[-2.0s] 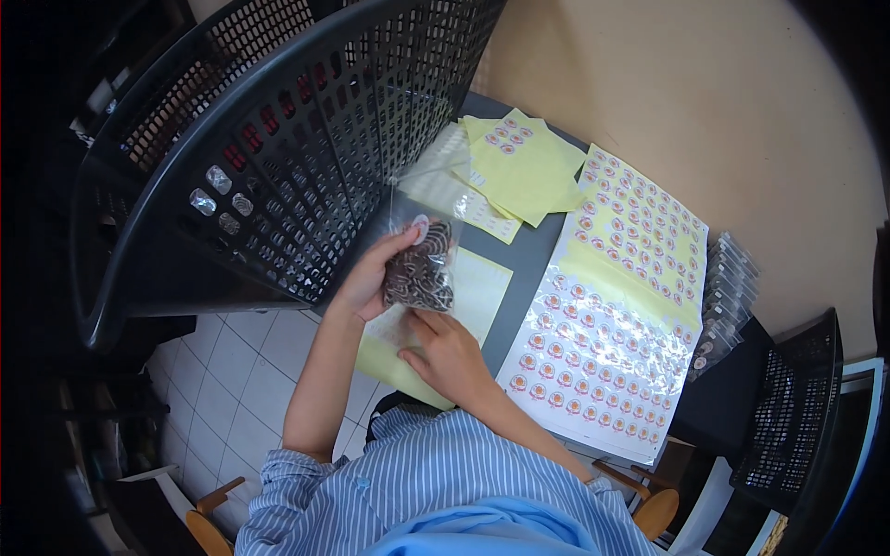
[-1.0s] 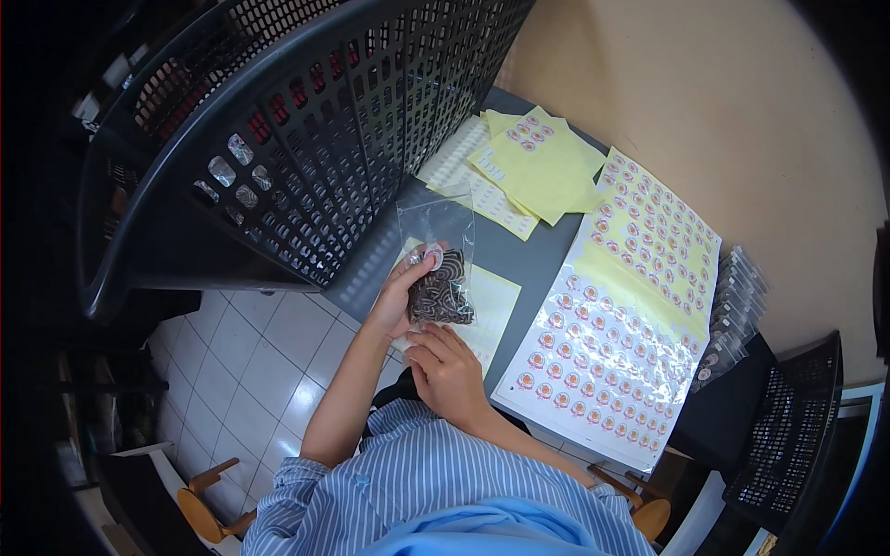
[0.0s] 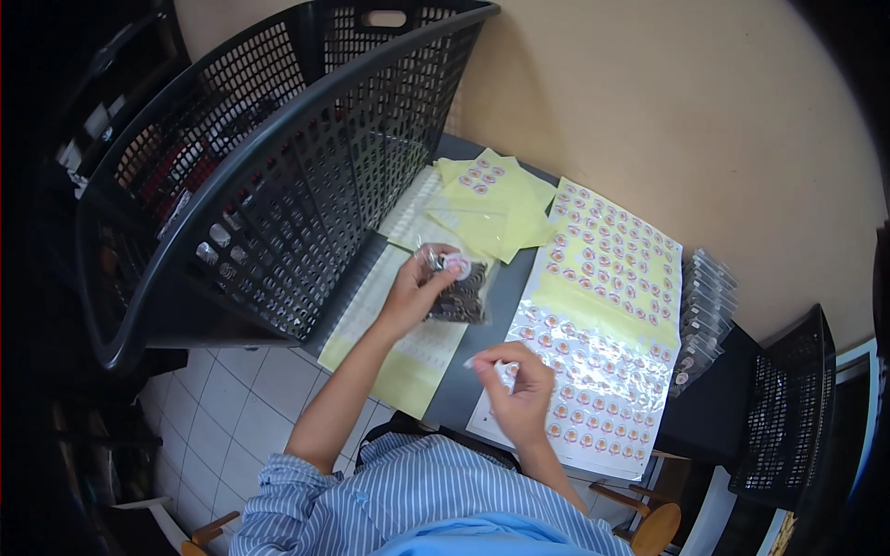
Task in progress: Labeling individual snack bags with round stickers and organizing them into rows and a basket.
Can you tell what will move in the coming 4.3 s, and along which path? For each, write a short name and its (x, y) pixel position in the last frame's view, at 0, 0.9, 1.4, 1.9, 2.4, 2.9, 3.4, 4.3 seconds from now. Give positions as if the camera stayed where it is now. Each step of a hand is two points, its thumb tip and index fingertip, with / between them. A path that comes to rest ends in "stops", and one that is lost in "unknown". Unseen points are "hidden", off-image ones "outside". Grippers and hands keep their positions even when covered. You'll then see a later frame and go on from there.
clear zip bag of dark swirl snacks: (459, 274) (531, 329) (537, 322) (539, 325) (543, 331) (557, 347) (584, 347) (535, 326)
small white rectangular label: (471, 363) (537, 311) (520, 295) (520, 292) (522, 299) (542, 315) hidden hidden
left hand: (457, 269)/(457, 255) (527, 331)/(532, 297) (514, 315)/(525, 283) (522, 317)/(529, 276) (524, 326)/(531, 282) (536, 341)/(548, 305) (566, 353)/(572, 304) (513, 340)/(521, 300)
right hand: (477, 365)/(482, 358) (544, 317)/(551, 315) (527, 303)/(559, 275) (526, 300)/(560, 276) (527, 302)/(563, 280) (554, 316)/(584, 296) (573, 327)/(610, 305) (513, 315)/(553, 278)

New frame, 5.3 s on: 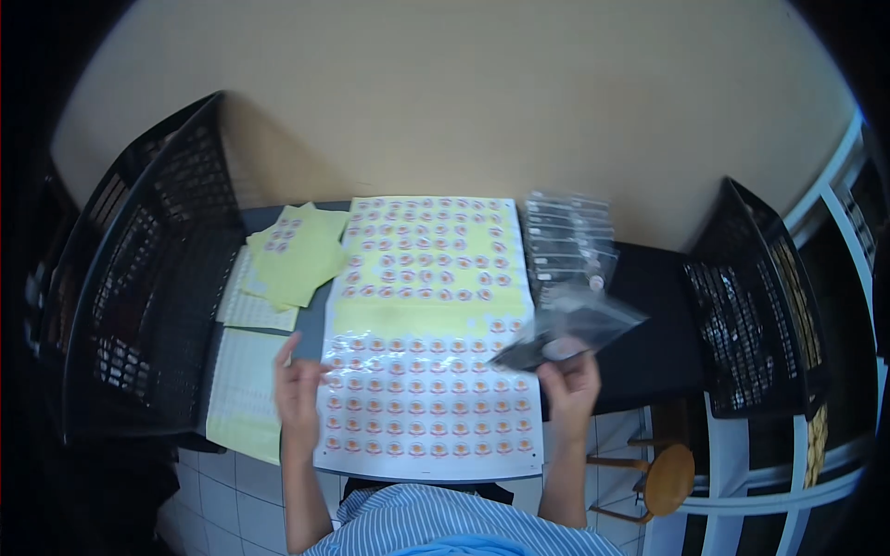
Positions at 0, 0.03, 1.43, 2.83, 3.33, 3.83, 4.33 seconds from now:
clear zip bag of dark swirl snacks: (570, 332) (595, 329) (594, 295) hidden hidden hidden hidden
clear zip bag of dark swirl snacks: hidden hidden hidden (82, 361) (138, 376) (129, 372) (55, 198)
left hand: (318, 374)/(303, 334) (300, 378)/(284, 344) (276, 415)/(260, 403) (62, 281)/(65, 261) (129, 364)/(132, 360) (114, 355)/(122, 352) unknown
right hand: (531, 374)/(546, 348) (564, 364)/(580, 343) (604, 333)/(630, 307) (313, 398)/(316, 362) (308, 402)/(311, 369) (307, 405)/(313, 371) (303, 400)/(303, 362)

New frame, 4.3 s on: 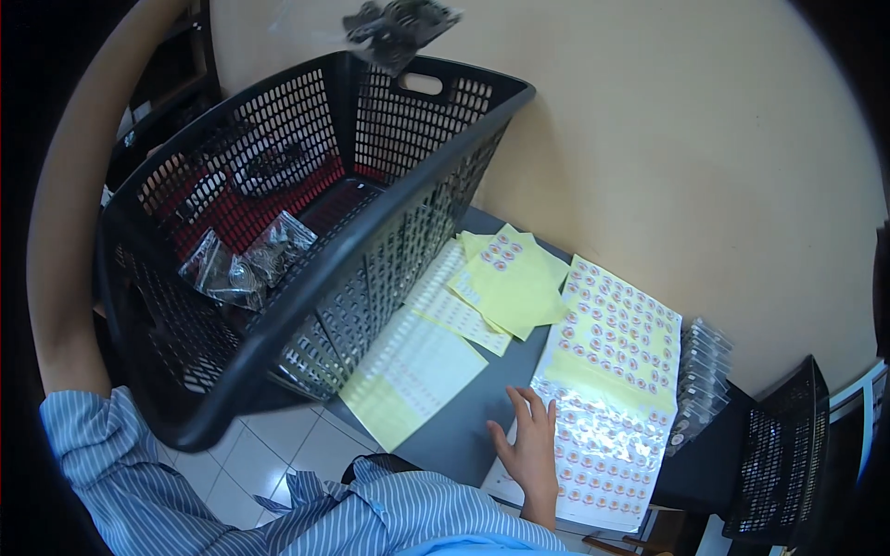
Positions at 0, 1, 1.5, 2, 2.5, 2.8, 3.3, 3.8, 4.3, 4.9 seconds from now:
clear zip bag of dark swirl snacks: (399, 31) (593, 408) (549, 413) (552, 415) (555, 420) (556, 417) (550, 415) (530, 401) (450, 306) (469, 339)
left hand: outside (610, 359)/(614, 292) (555, 410)/(558, 384) (563, 410)/(561, 363) (561, 400)/(539, 329) (553, 391)/(526, 316) (523, 375)/(506, 310) (522, 422)/(523, 366) (439, 329)/(436, 299) (465, 349)/(462, 331)
right hand: (495, 425)/(514, 392) (597, 416)/(616, 400) (577, 408)/(587, 395) (570, 411)/(580, 406) (582, 404)/(582, 397) (604, 399)/(585, 391) (609, 394)/(578, 392) (616, 377)/(585, 360) (417, 426)/(415, 413) (424, 462)/(421, 437)

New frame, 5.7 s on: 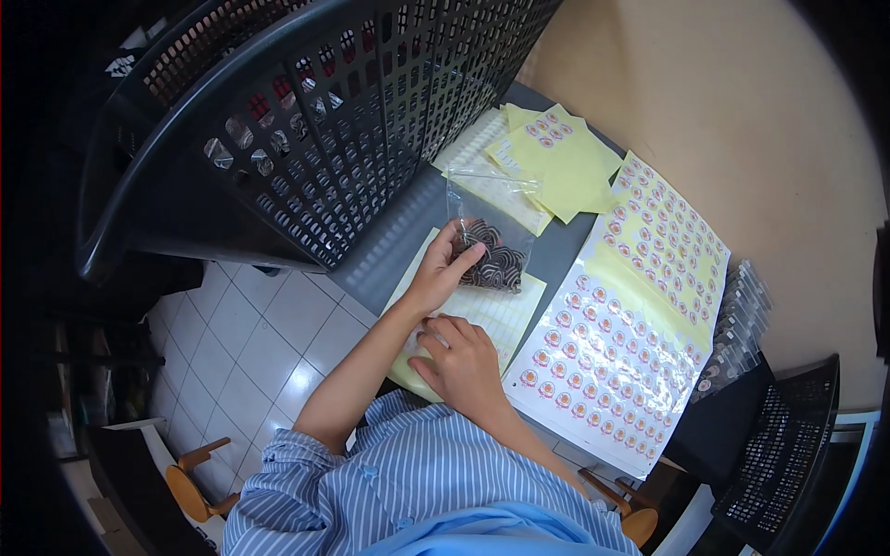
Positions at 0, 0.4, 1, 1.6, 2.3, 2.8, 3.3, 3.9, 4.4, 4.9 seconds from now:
clear zip bag of dark swirl snacks: (489, 236) (492, 225) (496, 209) (541, 191) (610, 281) (611, 281) (610, 281) (600, 292) (576, 286) (509, 229)
small white rectangular label: hidden hidden (419, 351) (538, 294) (607, 255) (603, 257) (605, 257) (601, 264) (567, 251) (483, 174)
right hand: (421, 366)/(425, 340) (424, 357)/(424, 345) (428, 358)/(428, 351) (544, 307)/(550, 299) (620, 264)/(621, 259) (611, 266)/(620, 259) (610, 263)/(624, 260) (613, 270)/(663, 247) (587, 264)/(648, 236) (534, 281)/(562, 246)

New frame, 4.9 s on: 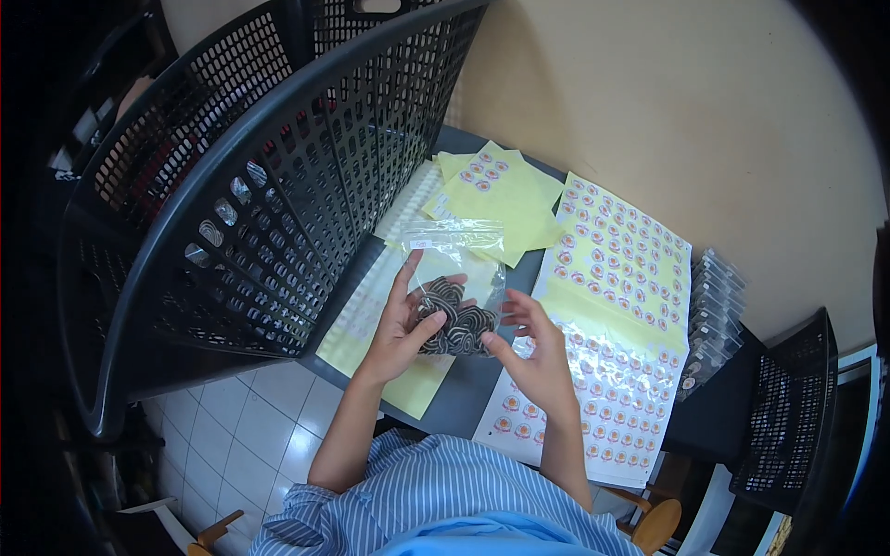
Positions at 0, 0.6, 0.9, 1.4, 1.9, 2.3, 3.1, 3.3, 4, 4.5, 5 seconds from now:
clear zip bag of dark swirl snacks: (455, 292) (446, 236) (428, 230) (436, 240) (438, 238) (483, 236) (497, 255) (496, 254) (497, 255) (496, 258) (490, 253)
small white rectangular label: (420, 243) (413, 183) hidden hidden hidden hidden hidden hidden hidden hidden hidden
round pink and white sticker: (484, 185) (484, 185) (484, 185) (486, 186) (492, 179) (542, 164) (499, 251) (499, 253) (502, 252) (501, 257) (494, 254)
left hand: (445, 315)/(417, 247) (424, 228)/(437, 209) (416, 219)/(461, 215) (421, 227)/(465, 228) (422, 222)/(460, 223) (469, 245)/(450, 217) (494, 284)/(474, 216) (491, 283)/(475, 215) (492, 279)/(483, 219) (497, 269)/(491, 224) (492, 267)/(487, 223)
right hand: (488, 337)/(510, 296) (522, 288)/(537, 265) (515, 236)/(521, 220) (491, 198)/(483, 180) (493, 188)/(494, 187) (545, 169)/(546, 173) (511, 252)/(512, 243) (513, 252)/(511, 244) (509, 252)/(510, 244) (511, 256)/(514, 240) (501, 253)/(524, 227)

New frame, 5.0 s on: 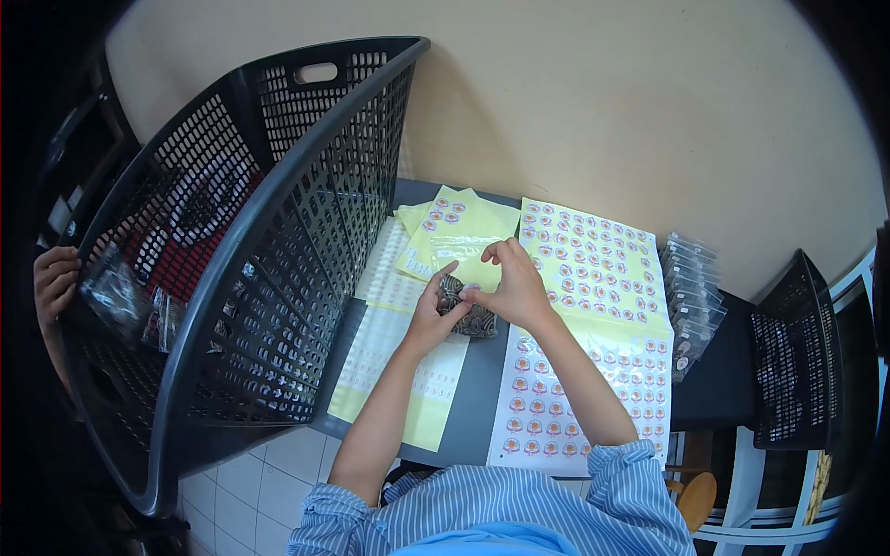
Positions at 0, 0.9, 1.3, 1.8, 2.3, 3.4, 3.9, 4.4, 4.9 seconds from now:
clear zip bag of dark swirl snacks: (466, 292) (465, 281) (746, 324) (696, 347) (696, 343) hidden hidden hidden hidden
clear zip bag of dark swirl snacks: (114, 292) (114, 292) (114, 292) (114, 292) (114, 292) (114, 292) (114, 292) (219, 331) (162, 219)
small white rectangular label: hidden hidden (748, 300) (694, 322) (694, 321) hidden hidden hidden hidden
round pink and white sticker: (469, 293) (470, 296) (739, 332) (694, 355) (695, 351) hidden hidden hidden hidden
left hand: (470, 304)/(457, 264) (431, 282)/(440, 260) (461, 304)/(462, 286) (457, 325)/(464, 319) (456, 324)/(461, 318) unknown
right hand: (476, 290)/(492, 262) (488, 307)/(493, 294) (738, 344)/(746, 333) (697, 362)/(703, 349) (683, 367)/(708, 348) (509, 425)/(496, 387) (490, 406)/(487, 380) stops

